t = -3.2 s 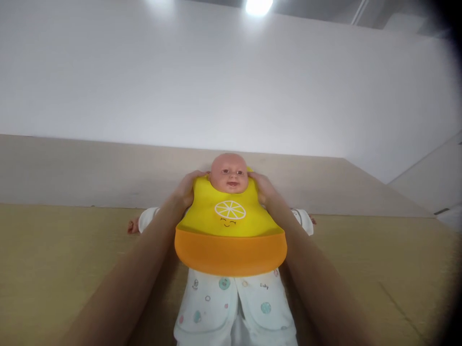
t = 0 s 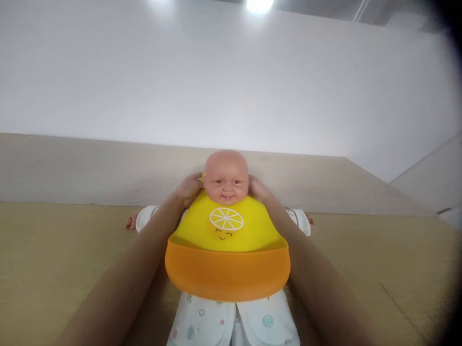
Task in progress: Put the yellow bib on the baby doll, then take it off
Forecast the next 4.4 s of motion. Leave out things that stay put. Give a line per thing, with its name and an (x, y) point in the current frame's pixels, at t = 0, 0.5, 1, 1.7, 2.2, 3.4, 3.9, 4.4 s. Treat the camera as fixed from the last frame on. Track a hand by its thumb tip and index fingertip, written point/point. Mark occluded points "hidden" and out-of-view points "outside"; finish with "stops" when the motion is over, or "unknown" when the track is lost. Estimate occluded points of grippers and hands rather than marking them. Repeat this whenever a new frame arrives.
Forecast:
left hand: (214, 187)/(214, 179) (211, 179)/(209, 181) (212, 181)/(210, 178) (212, 181)/(209, 175) (212, 182)/(211, 179) (210, 184)/(210, 173) (209, 178)/(210, 172) (211, 177)/(213, 171)

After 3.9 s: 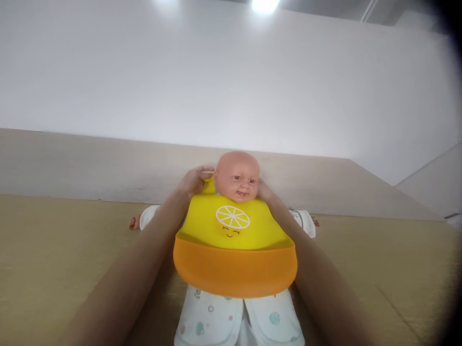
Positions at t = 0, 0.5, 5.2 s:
left hand: (214, 177)/(214, 171) (215, 175)/(217, 170) (218, 179)/(218, 181)

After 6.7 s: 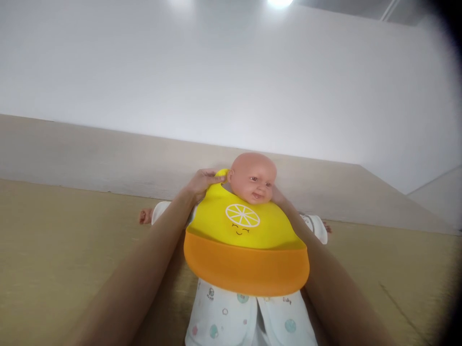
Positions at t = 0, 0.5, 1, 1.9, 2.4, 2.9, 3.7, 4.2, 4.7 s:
yellow bib with orange pocket: (245, 238) (243, 237) (240, 233) (238, 235) (238, 232) (239, 231) (250, 236) (247, 233) (247, 233)
baby doll in white pajamas: (248, 300) (247, 299) (244, 295) (243, 295) (242, 290) (244, 290) (244, 290) (244, 290) (242, 282)
left hand: (228, 179)/(225, 179) (227, 180)/(225, 178) (230, 182)/(231, 174) (225, 186)/(231, 182) (223, 188)/(227, 187) (222, 183)/(223, 182) (208, 225)/(211, 220) (179, 223)/(182, 215) (158, 219)/(154, 218)
right hand: (252, 185)/(249, 183) (252, 183)/(248, 181) (260, 184)/(251, 180) (258, 182)/(253, 182) (252, 180)/(253, 183) (259, 190)/(256, 187) (295, 228)/(287, 224) (315, 231)/(305, 228) (328, 230)/(327, 238)

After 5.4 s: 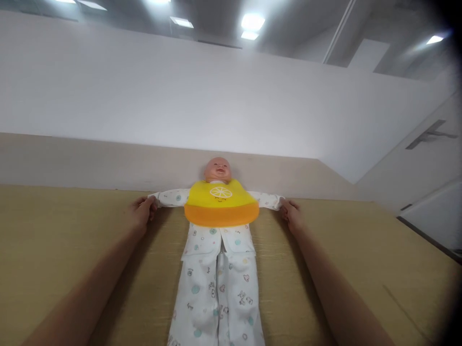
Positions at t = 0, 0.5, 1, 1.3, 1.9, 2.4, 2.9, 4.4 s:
right hand: (280, 197)/(285, 207) (283, 203)/(282, 207) (258, 215)/(263, 222) (251, 224)/(259, 230) (253, 256)/(260, 252) (257, 251)/(258, 256) (252, 260)/(257, 271) (258, 182)/(257, 184)

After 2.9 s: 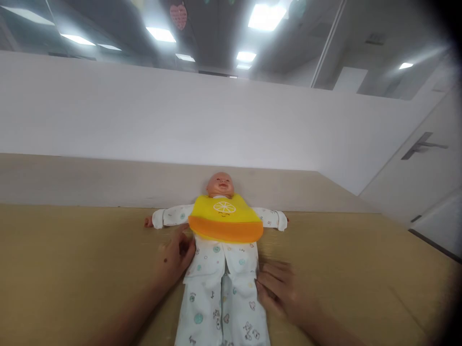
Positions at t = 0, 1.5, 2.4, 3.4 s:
yellow bib with orange pocket: (225, 217) (225, 217) (226, 219) (224, 270)
baby doll in white pajamas: (224, 250) (224, 250) (225, 254) (225, 311)
left hand: (192, 242)/(189, 229) (181, 200)/(182, 200) (211, 189)/(213, 192) (205, 200)/(208, 197)
right hand: (261, 282)/(267, 295) (262, 196)/(261, 198) (235, 187)/(226, 192) (241, 206)/(234, 203)

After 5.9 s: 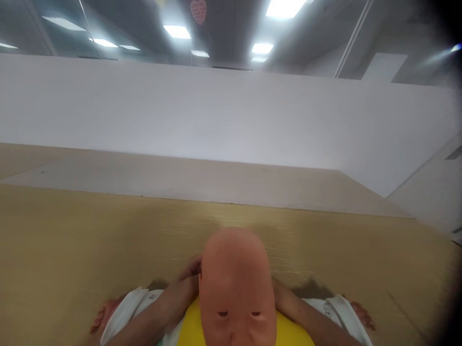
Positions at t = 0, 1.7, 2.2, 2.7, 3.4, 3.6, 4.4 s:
yellow bib with orange pocket: (282, 335) hidden hidden outside (238, 345) stops
baby doll in white pajamas: (237, 317) hidden hidden (235, 328) (237, 318) stops

